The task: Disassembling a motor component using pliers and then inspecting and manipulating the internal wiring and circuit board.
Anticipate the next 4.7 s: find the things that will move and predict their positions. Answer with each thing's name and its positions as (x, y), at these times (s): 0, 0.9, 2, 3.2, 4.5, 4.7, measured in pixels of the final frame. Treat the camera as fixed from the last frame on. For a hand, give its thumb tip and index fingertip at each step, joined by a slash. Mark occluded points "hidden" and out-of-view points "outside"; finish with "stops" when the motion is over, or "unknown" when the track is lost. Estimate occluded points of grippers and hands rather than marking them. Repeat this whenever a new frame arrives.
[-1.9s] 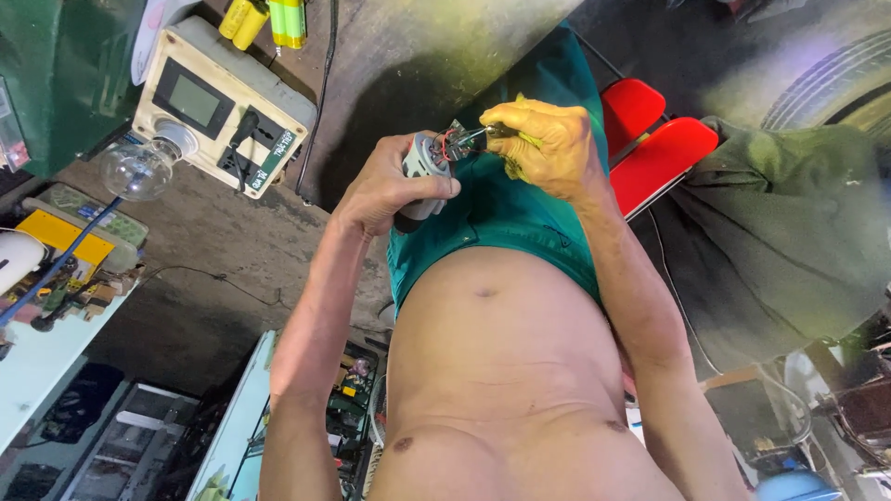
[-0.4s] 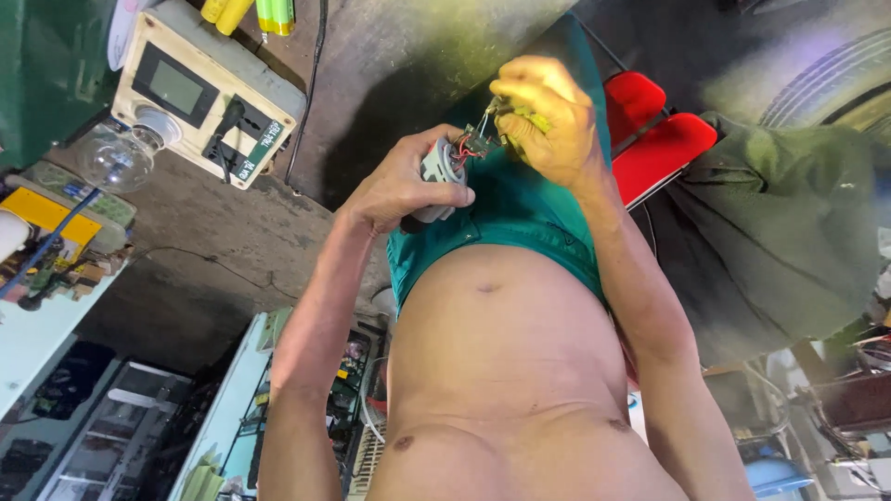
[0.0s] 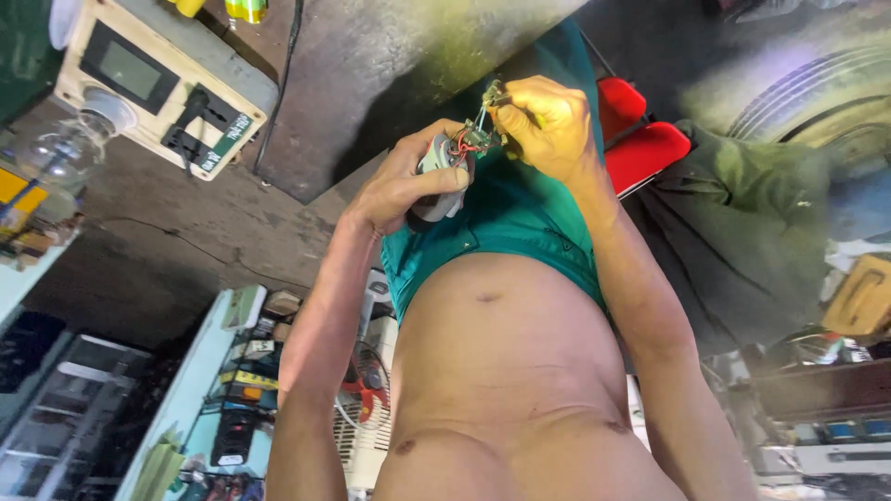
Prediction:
grey electric screwdriver motor with wired circuit board: (443, 175) (477, 145) (507, 195) (506, 189) (507, 184) (507, 180)
yellow-handled pliers: (518, 122) (536, 88) (560, 154) (558, 151) (561, 146) (561, 140)
left hand: (467, 178)/(474, 152) (493, 135)/(493, 102) (541, 209)/(517, 159) (535, 197)/(521, 156) (536, 194)/(524, 158) (540, 200)/(528, 163)
right hand: (498, 107)/(503, 120) (505, 117)/(515, 108) (527, 161)/(534, 156) (527, 161)/(536, 152) (528, 152)/(536, 145) (530, 144)/(536, 140)

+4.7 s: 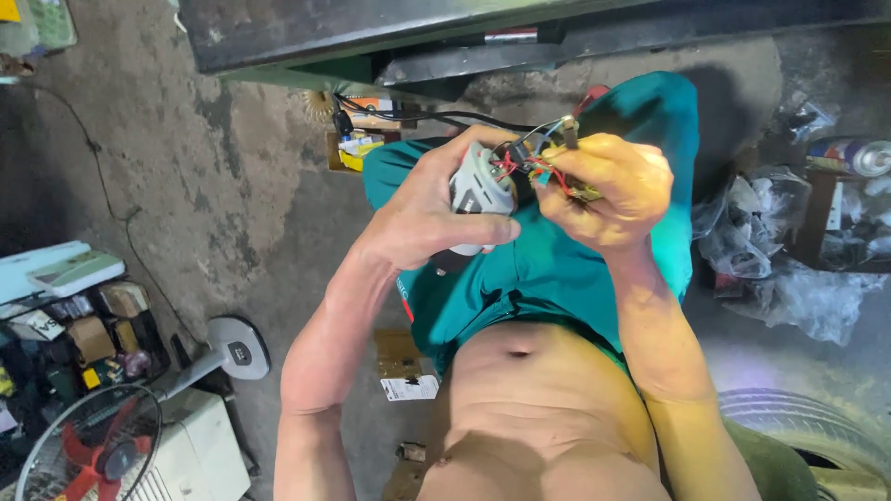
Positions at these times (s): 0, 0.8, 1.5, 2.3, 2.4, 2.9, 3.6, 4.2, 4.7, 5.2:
yellow-handled pliers: (581, 188) (579, 188) (579, 190) (578, 192) (578, 191) (577, 191) (571, 198) (566, 199) stops
left hand: (510, 244)/(529, 169) (512, 245)/(526, 169) (507, 248)/(525, 172) (509, 246)/(524, 172) (509, 245)/(524, 172) (507, 246)/(523, 174) (509, 214)/(515, 194) (506, 186)/(510, 176) (510, 191)/(514, 177) (508, 198)/(512, 177)

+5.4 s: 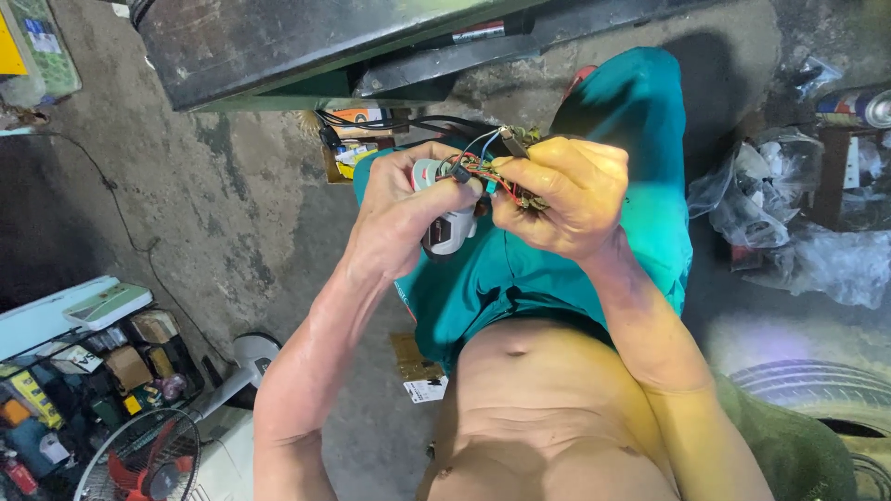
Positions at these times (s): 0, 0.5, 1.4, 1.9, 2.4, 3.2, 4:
grey electric screwdriver motor with wired circuit board: (447, 210) (446, 215) (435, 196) (431, 193) (424, 225) (431, 227) (435, 227)
yellow-handled pliers: (530, 199) (537, 186) (529, 192) (529, 191) (542, 146) stops
left hand: (477, 201)/(479, 179) (475, 186)/(482, 183) (467, 186)/(459, 157) (466, 188)/(450, 165) (440, 177)/(468, 182) (470, 197)/(469, 172) (477, 204)/(475, 182)
right hand: (488, 175)/(497, 171) (491, 165)/(494, 159) (480, 178)/(487, 172) (478, 178)/(485, 171) (490, 171)/(480, 168) (485, 174)/(478, 166) (488, 172)/(484, 162)

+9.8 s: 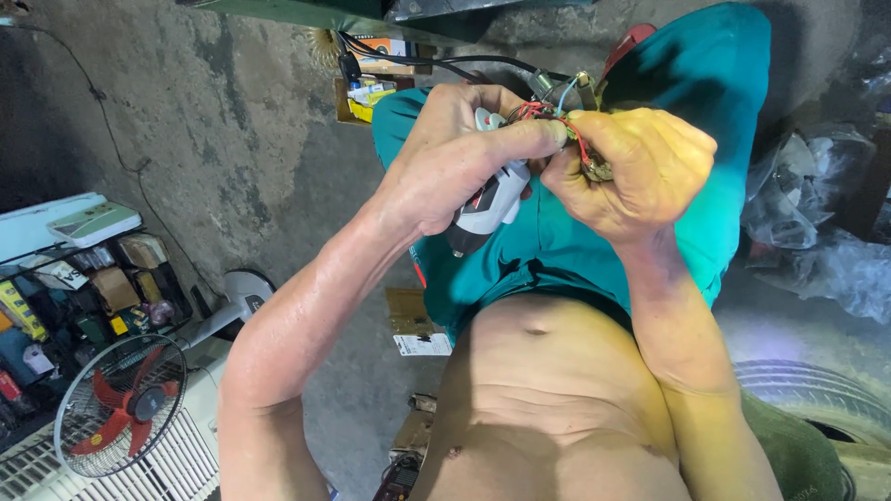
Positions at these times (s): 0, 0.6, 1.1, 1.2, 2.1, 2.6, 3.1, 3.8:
left hand: (562, 135)/(529, 139) (561, 135)/(533, 139) (561, 139)/(531, 141) (562, 138)/(531, 142) (520, 123)/(522, 135) (548, 107)/(549, 131) (555, 161)/(560, 157) (555, 171)/(570, 157)
right hand: (572, 126)/(575, 121) (568, 127)/(574, 122) (575, 130)/(575, 124) (575, 131)/(576, 124) (563, 141)/(569, 129) (553, 138)/(594, 107) (540, 131)/(587, 107) (548, 137)/(570, 120)

